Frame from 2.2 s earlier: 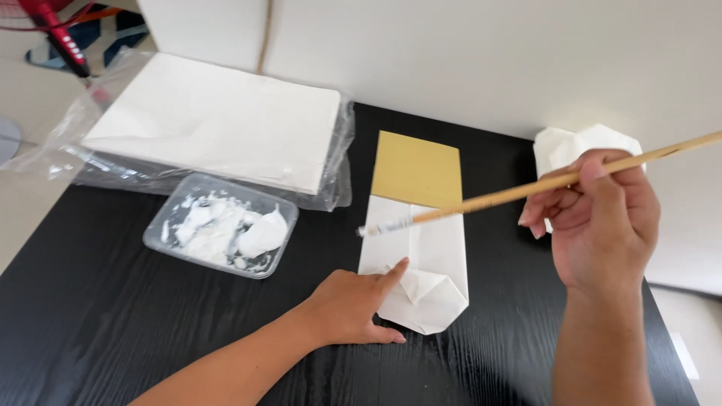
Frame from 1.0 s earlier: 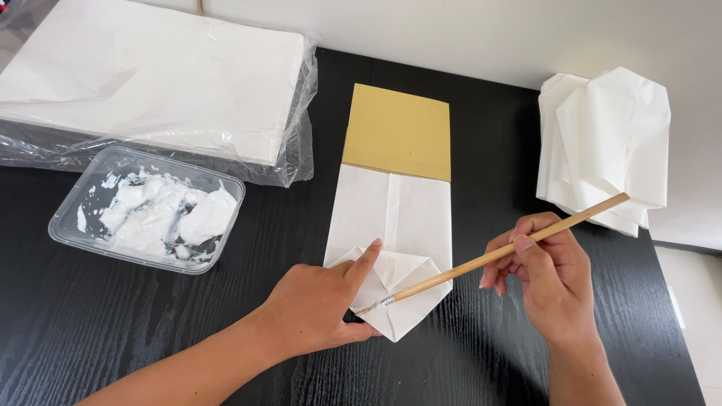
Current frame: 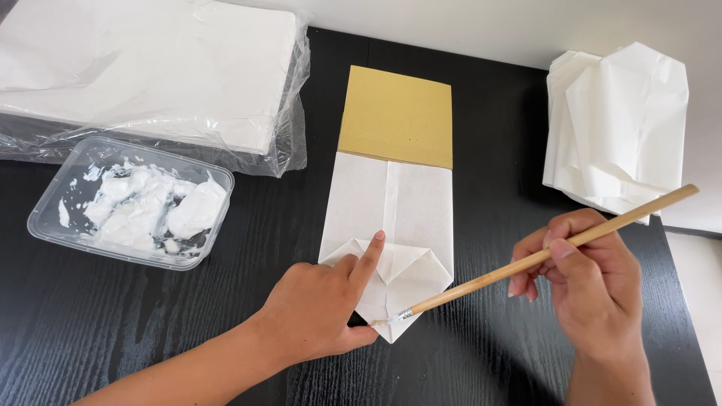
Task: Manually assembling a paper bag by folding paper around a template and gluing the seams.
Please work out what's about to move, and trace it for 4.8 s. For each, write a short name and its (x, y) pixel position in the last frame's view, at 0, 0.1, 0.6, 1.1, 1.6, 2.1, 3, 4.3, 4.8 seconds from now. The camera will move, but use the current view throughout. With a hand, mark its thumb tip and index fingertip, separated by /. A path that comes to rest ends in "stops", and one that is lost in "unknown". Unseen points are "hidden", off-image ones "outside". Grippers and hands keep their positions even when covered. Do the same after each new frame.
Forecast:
wooden glue brush: (535, 258) (545, 260) (556, 269) (552, 258) (565, 274) (566, 272) (555, 241) (511, 247) (530, 238)
right hand: (558, 240)/(550, 251) (568, 243)/(560, 256) (580, 252)/(567, 260) (577, 242)/(567, 251) (611, 252)/(602, 255) (609, 249)/(594, 257) (582, 225)/(573, 235) (538, 208)/(535, 223) (565, 207)/(557, 213)

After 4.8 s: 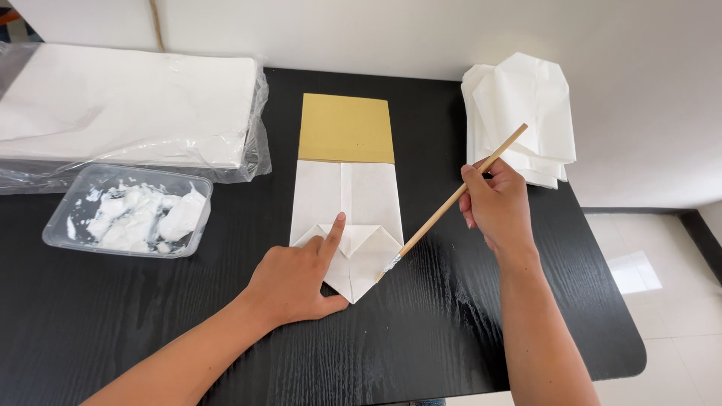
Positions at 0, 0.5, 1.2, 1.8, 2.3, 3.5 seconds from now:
wooden glue brush: (451, 201) (440, 205) (297, 172) (219, 177) stops
white paper bag: (349, 226) (348, 227) (334, 234) (334, 221) (345, 219) (345, 218)
left hand: (345, 301)/(343, 221) (342, 301)/(341, 221) (349, 297)/(344, 218) (342, 292)/(341, 224) (339, 277)/(337, 219) (320, 277)/(330, 219)
right hand: (467, 171)/(463, 176) (456, 175)/(451, 181) (310, 156)/(313, 163) (308, 201)/(332, 182) (370, 296)/(377, 275) (339, 255)/(372, 259)

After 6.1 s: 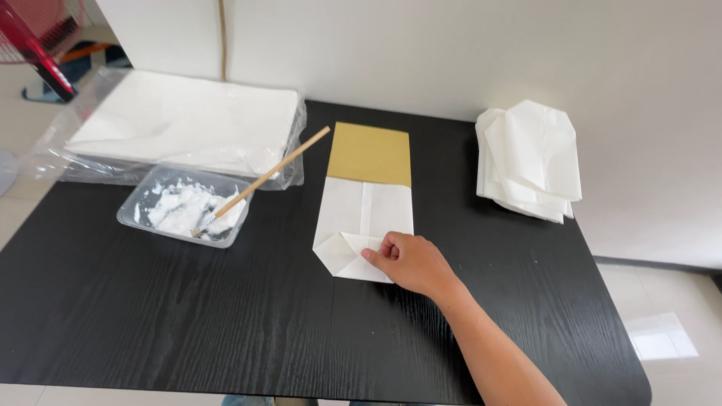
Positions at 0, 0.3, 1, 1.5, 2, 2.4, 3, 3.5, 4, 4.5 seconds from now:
white paper bag: (364, 229) (358, 225) (361, 223) (361, 222) (360, 220) (360, 219) (360, 217) (359, 213) (360, 216) (361, 233)
right hand: (365, 251)/(383, 259) (367, 250)/(384, 259) (372, 261)/(388, 253) (376, 276)/(391, 269) (384, 274)/(390, 268) (384, 280)/(389, 268) (375, 261)/(391, 255) (368, 248)/(378, 230) (370, 252)/(378, 249) (370, 265)/(372, 266)

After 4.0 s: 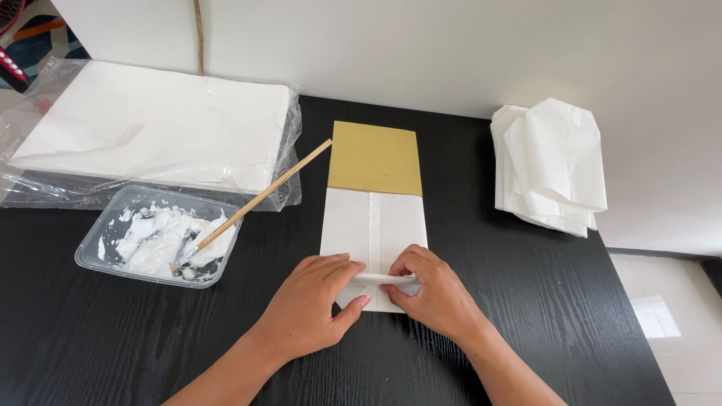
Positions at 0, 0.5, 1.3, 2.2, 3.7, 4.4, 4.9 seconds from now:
white paper bag: (373, 247) (375, 266) (373, 269) (374, 272) (372, 262) (422, 216) (412, 225)
yellow cardboard template: (375, 159) (371, 173) (365, 174) (366, 175) (387, 167) (536, 150) (534, 167)
left hand: (366, 300)/(365, 268) (362, 308)/(370, 295) (375, 329)/(363, 329) (374, 357)/(368, 349) (398, 336)/(358, 336) (361, 265)/(367, 268) (351, 255)/(354, 270)
right hand: (386, 288)/(395, 285) (387, 305)/(389, 304) (394, 346)/(406, 336) (411, 367)/(414, 363) (391, 187)/(410, 186) (526, 195)/(537, 187) (540, 199)/(547, 199)

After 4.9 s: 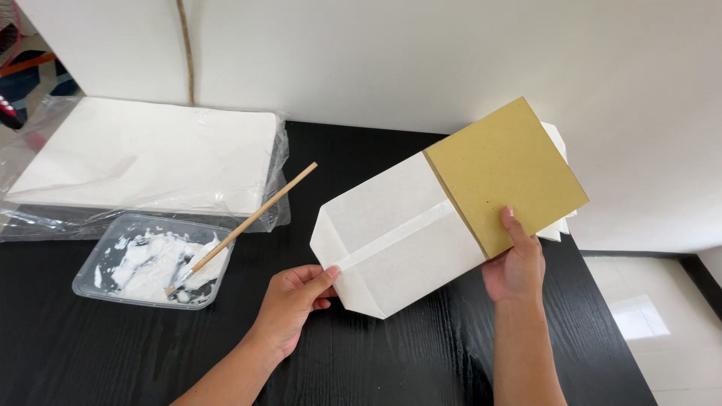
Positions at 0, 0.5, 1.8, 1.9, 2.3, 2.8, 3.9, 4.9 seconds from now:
white paper bag: (393, 238) (404, 243) (407, 245) (407, 246) (404, 250) (390, 268) (306, 404) outside
yellow cardboard template: (505, 178) (521, 177) (524, 178) (524, 177) (542, 181) (513, 193) (352, 216) (344, 205)
left hand: (337, 269)/(340, 283) (347, 280)/(351, 292) (350, 288)/(353, 301) (350, 288)/(354, 302) (347, 288)/(353, 294) (333, 304)/(354, 293) outside outside
right hand: (506, 208)/(514, 208) (523, 213)/(533, 210) (529, 212)/(536, 207) (531, 211)/(537, 205) (561, 210)/(568, 217) (537, 208)/(534, 213) (395, 214)/(416, 205) outside

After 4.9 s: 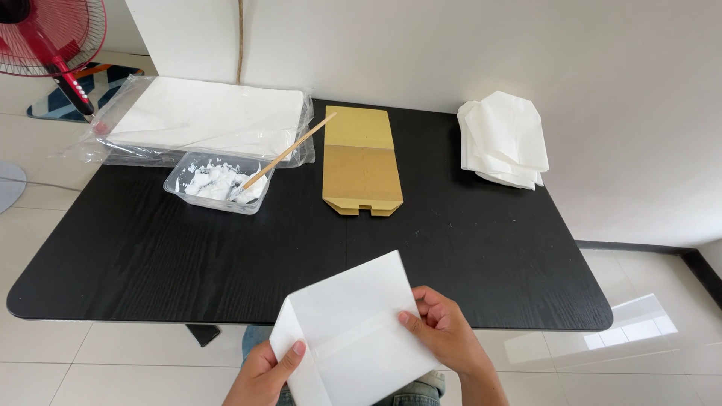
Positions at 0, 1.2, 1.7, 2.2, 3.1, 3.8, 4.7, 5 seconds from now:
white paper bag: (355, 335) (431, 265) (438, 251) (444, 251) (523, 123) (503, 140) (522, 123) (508, 111)
left hand: (304, 344)/(314, 353) (375, 287)/(378, 267) (380, 260)/(381, 249) (392, 250)/(391, 234) (523, 202)/(517, 166) (507, 127)/(502, 116) (513, 119)/(510, 106) (482, 199)/(477, 207)
right hand: (401, 312)/(396, 303) (475, 280)/(477, 272) (489, 272)/(490, 261) (485, 271)/(481, 272) (561, 120)/(564, 116) (523, 132)/(536, 132) (535, 102)/(565, 96) (524, 81)/(548, 52)

